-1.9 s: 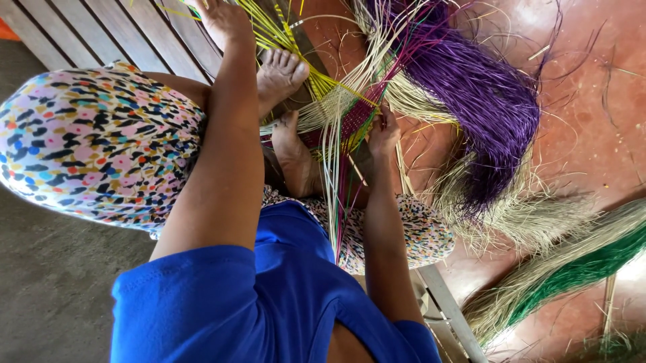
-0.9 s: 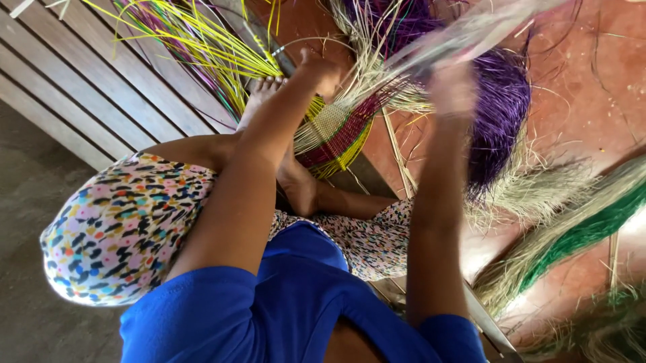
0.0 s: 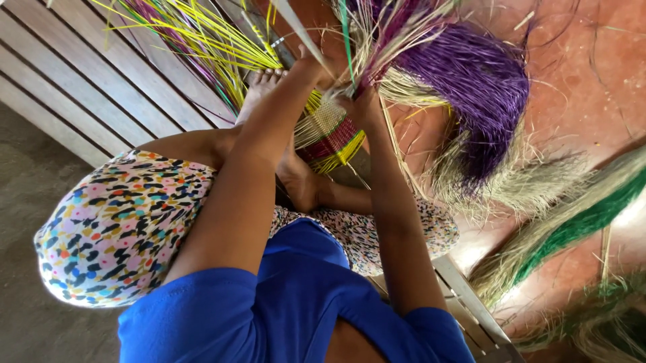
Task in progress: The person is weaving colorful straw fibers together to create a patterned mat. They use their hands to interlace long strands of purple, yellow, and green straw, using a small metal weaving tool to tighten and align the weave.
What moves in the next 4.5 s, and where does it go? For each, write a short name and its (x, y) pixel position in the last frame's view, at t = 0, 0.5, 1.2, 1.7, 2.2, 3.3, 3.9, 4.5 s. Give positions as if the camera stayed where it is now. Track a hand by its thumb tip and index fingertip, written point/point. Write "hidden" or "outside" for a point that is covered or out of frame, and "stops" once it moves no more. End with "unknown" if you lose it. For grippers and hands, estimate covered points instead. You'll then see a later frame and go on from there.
left hand: (353, 70)/(330, 84) (325, 88)/(328, 82) (336, 93)/(338, 75) (342, 100)/(346, 66) (327, 91)/(336, 76) (346, 103)/(330, 87) (324, 86)/(337, 79) (335, 90)/(335, 86)
right hand: (336, 98)/(342, 94) (339, 105)/(361, 94) (350, 72)/(364, 82) (356, 67)/(367, 79) (357, 79)/(363, 83) (344, 103)/(356, 102) (353, 92)/(364, 95) (342, 104)/(360, 104)

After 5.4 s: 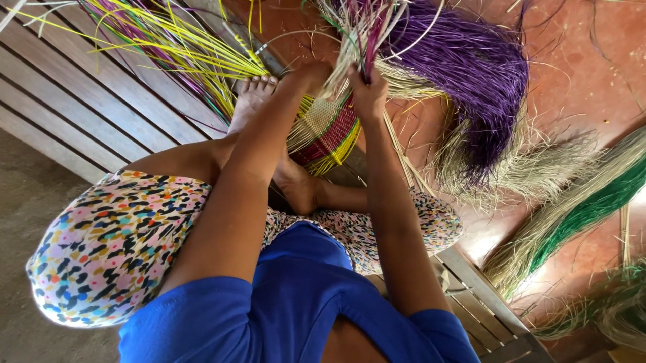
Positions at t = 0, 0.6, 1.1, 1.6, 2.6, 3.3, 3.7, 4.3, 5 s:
left hand: (325, 97)/(327, 88) (307, 67)/(324, 84) (335, 82)/(313, 74) (328, 97)/(333, 80) (317, 100)/(327, 84) (335, 106)/(331, 97) (323, 96)/(323, 99) (332, 97)/(334, 86) (323, 93)/(329, 89)
right hand: (347, 72)/(351, 85) (332, 111)/(343, 108) (354, 69)/(361, 78) (361, 82)/(364, 82) (334, 106)/(340, 104) (338, 98)/(343, 104) (347, 92)/(352, 94) (344, 93)/(344, 95) (352, 83)/(354, 86)

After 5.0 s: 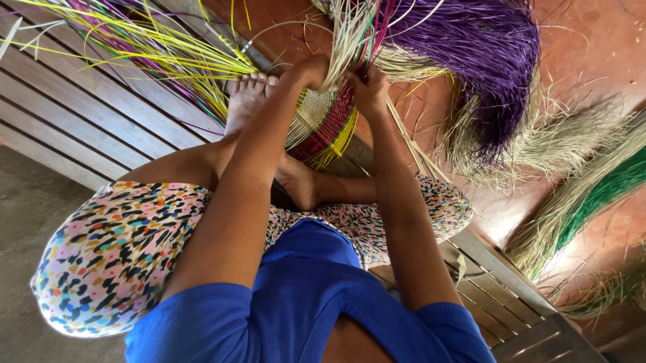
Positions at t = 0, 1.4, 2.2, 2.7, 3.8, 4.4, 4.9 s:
left hand: (320, 86)/(326, 82) (328, 91)/(334, 87) (330, 81)/(325, 82) (339, 88)/(341, 87) (341, 96)/(341, 95) (335, 75)/(338, 81) (323, 63)/(331, 69)
right hand: (347, 74)/(349, 76) (367, 66)/(365, 66) (356, 82)/(353, 86) (333, 96)/(341, 94) (353, 68)/(357, 67) (361, 69)/(382, 52) (336, 118)/(353, 91)

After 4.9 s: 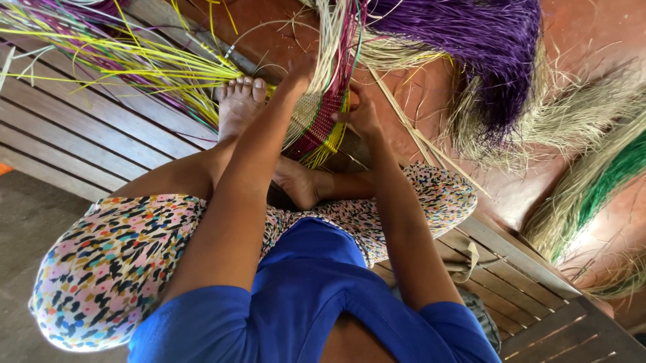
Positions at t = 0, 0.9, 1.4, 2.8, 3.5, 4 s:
left hand: (317, 60)/(324, 66) (324, 64)/(331, 79) (328, 60)/(332, 84) (347, 95)/(344, 93) (345, 88)/(339, 87) (340, 62)/(341, 66)
right hand: (333, 115)/(348, 86) (343, 87)/(340, 76) (336, 93)/(346, 79) (344, 86)/(346, 80) (346, 85)/(348, 83) (356, 66)/(363, 49)

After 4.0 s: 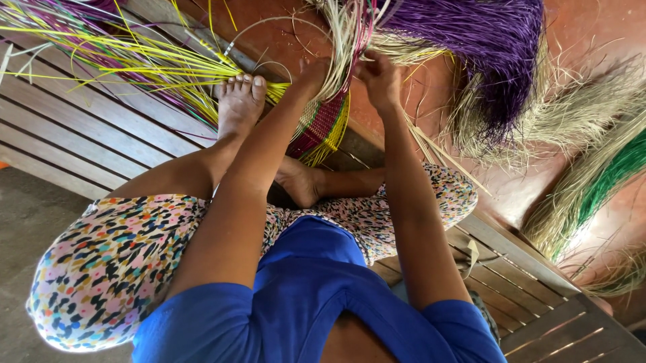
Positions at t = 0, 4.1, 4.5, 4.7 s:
partly woven straw mat with loose strands: (323, 115) (309, 105) stops
left hand: (341, 63)/(342, 67) (387, 41)/outside (360, 75)/(356, 80) (318, 43)/(317, 45)
right hand: (357, 68)/(364, 51) (405, 327)/(407, 332) (480, 146)/(475, 150) (389, 112)/(388, 100)

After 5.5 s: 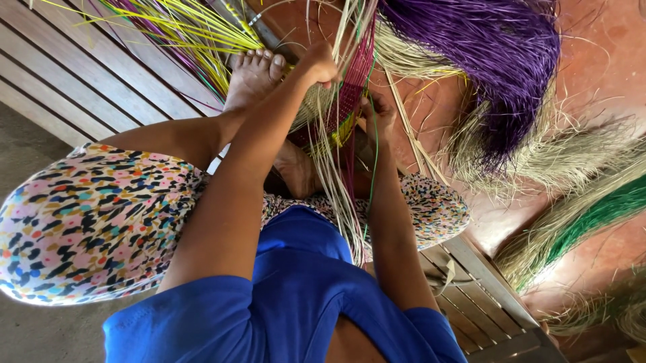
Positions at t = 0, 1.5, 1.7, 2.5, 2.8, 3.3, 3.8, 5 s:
partly woven straw mat with loose strands: (335, 99) (336, 107) (335, 108) (331, 107) (333, 107) (335, 105) (338, 109) (346, 127)
right hand: (362, 97)/(363, 89) (350, 100)/(364, 86) (349, 97)/(365, 84) (363, 96)/(365, 90) (364, 95)/(366, 90) (353, 107)/(361, 95) (355, 97)/(374, 82) (391, 90)/(384, 90)

